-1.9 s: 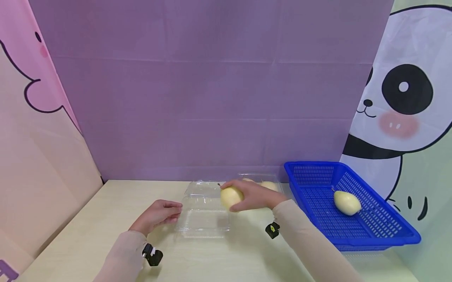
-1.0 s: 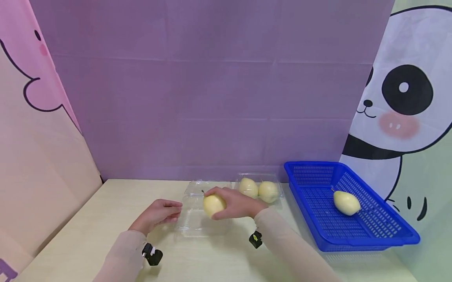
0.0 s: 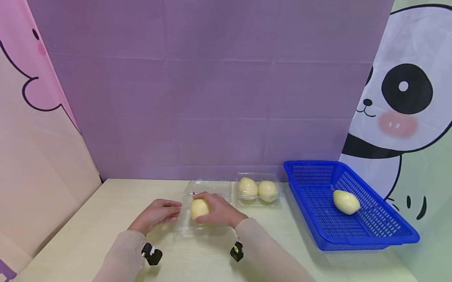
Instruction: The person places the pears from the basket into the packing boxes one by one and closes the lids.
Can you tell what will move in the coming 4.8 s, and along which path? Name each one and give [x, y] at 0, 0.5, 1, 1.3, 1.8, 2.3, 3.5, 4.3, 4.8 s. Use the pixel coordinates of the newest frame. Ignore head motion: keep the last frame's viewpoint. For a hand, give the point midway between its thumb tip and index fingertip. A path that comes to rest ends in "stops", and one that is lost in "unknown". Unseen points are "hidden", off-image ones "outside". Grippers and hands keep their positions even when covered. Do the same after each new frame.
yellow pear: [201, 210] [195, 213] [193, 214] stops
right hand: [189, 207] [184, 210] [181, 210] [182, 209] [183, 209] [187, 204] [215, 195] [240, 183] [263, 177]

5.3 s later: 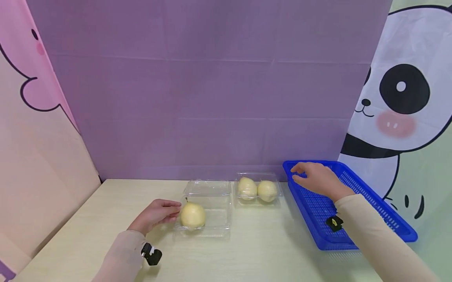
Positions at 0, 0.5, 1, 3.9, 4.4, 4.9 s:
right hand: [284, 174] [300, 176] [313, 179] [320, 200] unknown

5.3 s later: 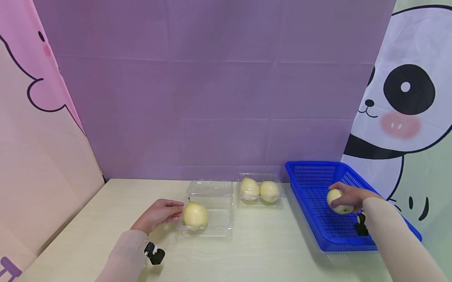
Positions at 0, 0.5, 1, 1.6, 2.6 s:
yellow pear: [340, 201] [337, 197] [333, 192] [326, 188] hidden
right hand: [321, 195] [318, 193] [315, 189] [308, 185] unknown

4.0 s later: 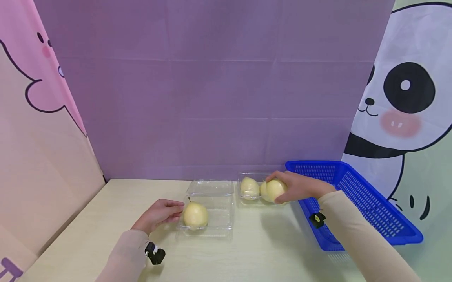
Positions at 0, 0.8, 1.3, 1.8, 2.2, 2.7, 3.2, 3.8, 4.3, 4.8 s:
yellow pear: [277, 191] [254, 195] [244, 198] [233, 202] [223, 205] [219, 208] [217, 211] [217, 213] stops
right hand: [263, 191] [241, 196] [231, 197] [220, 201] [211, 204] [207, 207] [206, 209] [206, 211] [206, 214] [207, 206]

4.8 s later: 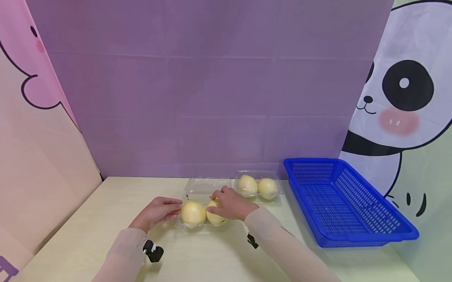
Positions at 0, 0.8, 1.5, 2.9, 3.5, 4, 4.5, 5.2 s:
left hand: [177, 204] [177, 204] [178, 204] [179, 192] stops
right hand: [205, 203] [227, 200] [224, 204] stops

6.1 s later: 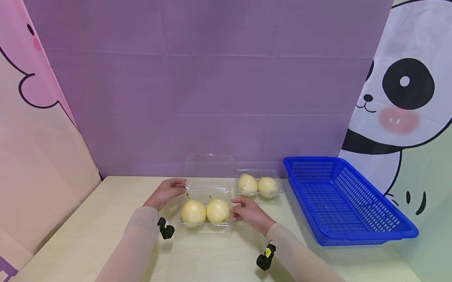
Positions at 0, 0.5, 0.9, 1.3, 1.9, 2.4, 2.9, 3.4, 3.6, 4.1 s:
clear plastic clamshell box: [207, 200] [207, 199] [207, 200] [206, 200] [206, 201] [206, 203] [206, 206] [206, 208] stops
left hand: [181, 185] [181, 177] [181, 170] [180, 170] [179, 173] [177, 174] [176, 179] [178, 182] [179, 185] [182, 189]

